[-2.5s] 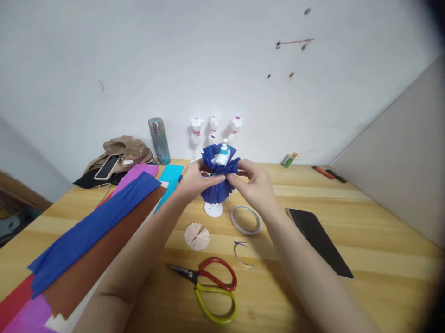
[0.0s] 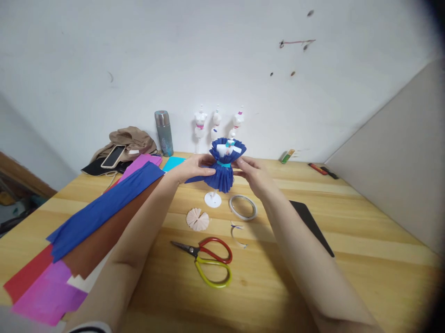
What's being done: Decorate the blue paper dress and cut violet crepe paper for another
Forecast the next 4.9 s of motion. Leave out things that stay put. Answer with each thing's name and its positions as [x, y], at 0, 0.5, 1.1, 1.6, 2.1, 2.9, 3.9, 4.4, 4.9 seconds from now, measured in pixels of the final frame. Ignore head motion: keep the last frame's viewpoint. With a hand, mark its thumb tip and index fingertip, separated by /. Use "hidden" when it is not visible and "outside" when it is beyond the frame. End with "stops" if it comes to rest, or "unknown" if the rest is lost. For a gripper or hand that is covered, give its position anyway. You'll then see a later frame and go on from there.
roll of white double-sided tape: [243, 207] [241, 208] [240, 206] [241, 206] [239, 209] [239, 209] [302, 217] [269, 206] [247, 201]
scissors with red and yellow handles: [202, 255] [202, 255] [202, 255] [202, 255] [202, 255] [202, 255] [202, 255] [209, 266] [240, 260]
left hand: [218, 175]/[223, 166] [192, 161]/[188, 160] [238, 210]/[241, 212] [238, 210]/[244, 211] [237, 213]/[236, 218] [236, 214]/[235, 218] [253, 222]/[241, 223] [249, 211]/[242, 216] [243, 207]/[237, 210]
right hand: [233, 159]/[227, 161] [237, 210]/[241, 214] [242, 206]/[252, 214] [241, 207]/[254, 215] [243, 215]/[248, 220] [235, 217]/[246, 221] [340, 212]/[315, 236] [219, 274]/[208, 262] unknown

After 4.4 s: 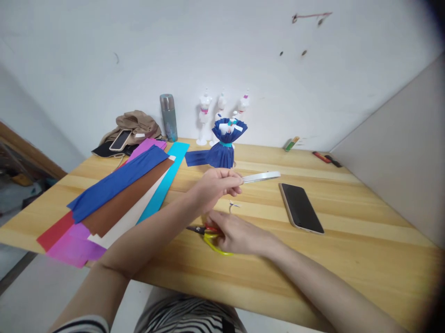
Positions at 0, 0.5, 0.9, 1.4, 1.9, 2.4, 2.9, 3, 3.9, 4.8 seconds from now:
roll of white double-sided tape: [263, 176] [245, 176] [248, 185] [246, 186] [244, 184] [243, 182] [238, 189] [240, 190] stops
scissors with red and yellow handles: [208, 233] [236, 226] [268, 218] [260, 217] [260, 221] [234, 239] [220, 233] stops
left hand: [245, 182]/[238, 186] [241, 183]/[235, 185] [238, 185]/[235, 190] [234, 186]/[230, 191] [234, 187]/[232, 191] [235, 190]/[232, 193] [232, 194]/[230, 196] [232, 194]/[229, 197] [239, 166]/[235, 170] [233, 176]/[232, 178]

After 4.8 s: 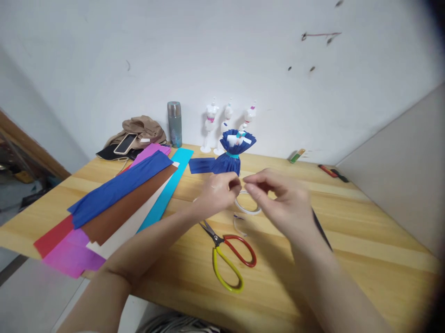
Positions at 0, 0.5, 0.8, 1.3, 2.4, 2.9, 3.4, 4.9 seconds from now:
mini mannequin in blue paper dress: [232, 157] [232, 157] [232, 157] [232, 157] [233, 159] [234, 161] [233, 161] [240, 164]
left hand: [240, 189]/[239, 192] [242, 185]/[235, 187] [244, 188]/[237, 190] [241, 182]/[239, 179] [224, 142]/[230, 140] [224, 147]/[231, 145] [233, 137]/[236, 138] [236, 143]/[238, 150]
right hand: [246, 184]/[243, 187] [247, 184]/[246, 184] [247, 185]/[247, 188] [261, 174]/[262, 182] [249, 138]/[245, 140] [247, 139]/[245, 144] [247, 140]/[244, 147] [246, 140]/[248, 142]

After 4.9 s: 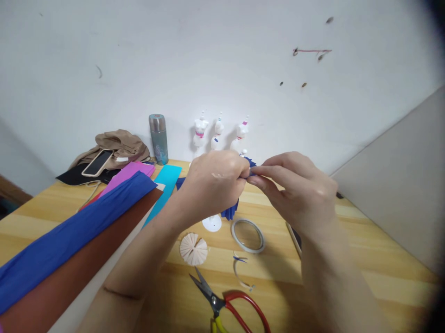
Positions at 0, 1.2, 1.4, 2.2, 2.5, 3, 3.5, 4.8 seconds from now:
mini mannequin in blue paper dress: [238, 194] [233, 199] [233, 200] [232, 208] [231, 211] [230, 211] [231, 210] [231, 192]
left hand: [234, 175]/[237, 184] [232, 171]/[233, 183] [233, 171]/[234, 181] [232, 173]/[236, 183] [231, 174]/[235, 183] [229, 172]/[233, 180] [228, 172]/[233, 180] [224, 172]/[233, 183]
right hand: [249, 173]/[251, 177] [254, 176]/[249, 176] [250, 179]/[245, 174] [250, 174]/[246, 181] [248, 175]/[243, 181] [249, 175]/[246, 182] [249, 177]/[251, 186] [250, 174]/[250, 184]

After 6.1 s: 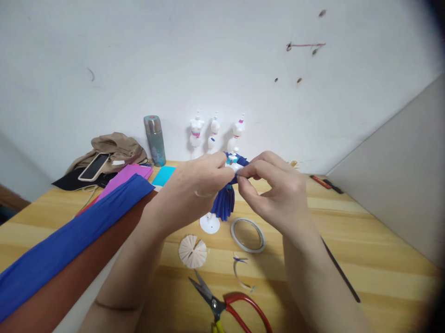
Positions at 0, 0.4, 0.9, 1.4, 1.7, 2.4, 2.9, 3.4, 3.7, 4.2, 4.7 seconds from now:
left hand: [214, 177]/[219, 189] [219, 176]/[220, 186] [221, 174]/[220, 185] [220, 173]/[223, 180] [221, 173]/[223, 183] [215, 176]/[221, 184] [219, 176]/[224, 186] [222, 174]/[224, 184] [226, 175]/[223, 187] [233, 167]/[222, 184] [214, 175]/[212, 141]
right hand: [245, 176]/[243, 184] [244, 175]/[243, 185] [243, 176]/[241, 185] [242, 176]/[240, 186] [241, 176]/[240, 187] [239, 179]/[234, 186] [241, 179]/[239, 189] [243, 178]/[234, 178] [251, 174]/[241, 173] [256, 170]/[246, 170] [256, 176]/[247, 173]

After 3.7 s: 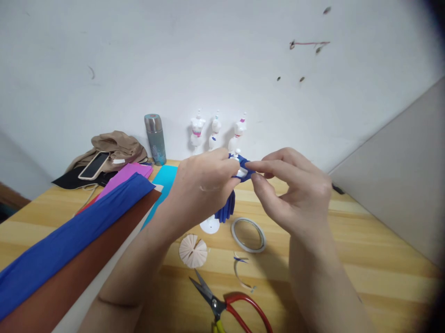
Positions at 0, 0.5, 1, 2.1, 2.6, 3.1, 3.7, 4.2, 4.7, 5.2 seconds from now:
left hand: [228, 174]/[225, 186] [236, 166]/[224, 184] [216, 174]/[214, 139] [218, 177]/[223, 186] [224, 178]/[226, 185] [217, 186]/[227, 179] [230, 193]/[235, 183] [233, 186]/[234, 186] [236, 183]/[234, 189] [240, 181]/[234, 188]
right hand: [254, 173]/[244, 172] [259, 169]/[249, 169] [259, 176]/[251, 172] [237, 187]/[236, 193] [238, 183]/[231, 183] [258, 183]/[256, 168] [255, 179]/[254, 183] [256, 186]/[244, 183] [249, 180]/[242, 185] [255, 181]/[258, 187]

